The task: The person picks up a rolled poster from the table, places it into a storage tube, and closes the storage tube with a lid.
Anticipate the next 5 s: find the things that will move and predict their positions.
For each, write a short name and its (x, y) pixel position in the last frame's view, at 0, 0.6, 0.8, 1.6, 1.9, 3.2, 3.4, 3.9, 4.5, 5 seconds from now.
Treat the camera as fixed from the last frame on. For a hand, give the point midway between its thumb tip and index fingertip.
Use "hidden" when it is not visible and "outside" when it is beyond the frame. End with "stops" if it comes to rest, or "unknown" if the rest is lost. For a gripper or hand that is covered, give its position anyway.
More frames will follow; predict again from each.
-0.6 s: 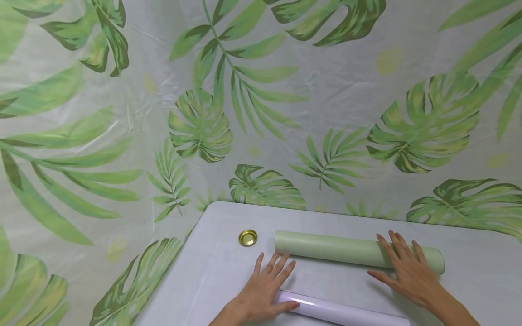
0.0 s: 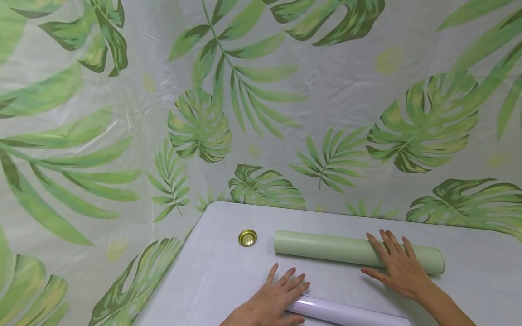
light green storage tube: (359, 251) (359, 251) (359, 251) (358, 248) (358, 248) (369, 250) (384, 252) (413, 256) stops
rolled white poster: (341, 314) (341, 314) (341, 314) (339, 313) (339, 311) (287, 266) (277, 260) (263, 248) (260, 244) (264, 246)
left hand: (310, 297) (307, 300) (307, 300) (304, 299) (306, 298) (263, 268) (256, 262) (242, 252) (240, 246) (245, 247)
right hand: (366, 250) (363, 250) (362, 249) (360, 247) (360, 247) (370, 251) (385, 252) (413, 257) (417, 255) (413, 253)

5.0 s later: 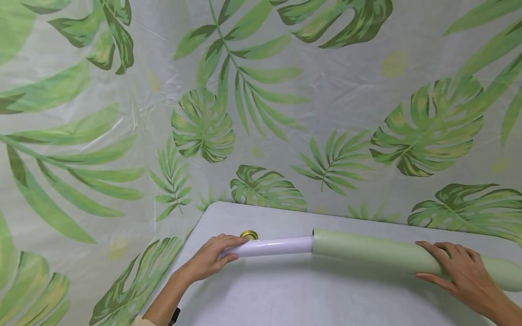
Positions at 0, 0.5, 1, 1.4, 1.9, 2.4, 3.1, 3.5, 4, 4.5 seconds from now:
light green storage tube: (416, 258) (408, 257) (399, 255) (395, 256) (395, 256) (396, 257) (394, 258) (392, 258) (387, 257) (382, 257)
rolled white poster: (267, 247) (276, 249) (283, 252) (282, 252) (281, 248) (280, 249) (279, 247) stops
left hand: (247, 247) (253, 247) (261, 247) (263, 247) (268, 245) (269, 245) (272, 240) (272, 239) (273, 234) (276, 237)
right hand: (415, 257) (410, 256) (400, 257) (397, 257) (397, 257) (397, 258) (396, 259) (394, 259) (389, 257) (385, 258)

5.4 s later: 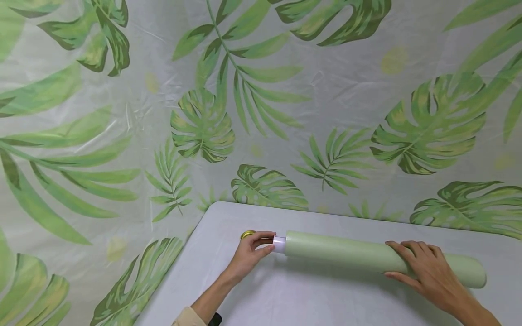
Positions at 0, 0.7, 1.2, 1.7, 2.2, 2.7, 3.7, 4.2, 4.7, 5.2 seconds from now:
round gold lid: (247, 235) (247, 235) (247, 235) (247, 235) (247, 235) (249, 239) (260, 232) (264, 235) (273, 240) (275, 241)
left hand: (279, 239) (284, 241) (285, 243) (280, 242) (263, 240) (254, 236) (264, 228) (268, 229) (276, 234) (279, 236)

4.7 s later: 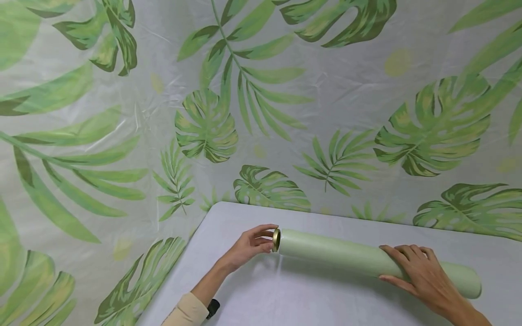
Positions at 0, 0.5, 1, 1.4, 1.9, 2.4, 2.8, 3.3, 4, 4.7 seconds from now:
light green storage tube: (378, 261) (378, 262) (378, 262) (378, 260) (379, 260) (378, 261) (376, 263) (369, 265) (363, 266) (363, 268)
left hand: (278, 235) (281, 236) (282, 237) (282, 238) (283, 240) (282, 241) (282, 243) (281, 246) (280, 251) (280, 252)
right hand: (380, 262) (379, 263) (379, 262) (378, 260) (379, 259) (378, 261) (376, 262) (369, 263) (364, 265) (364, 266)

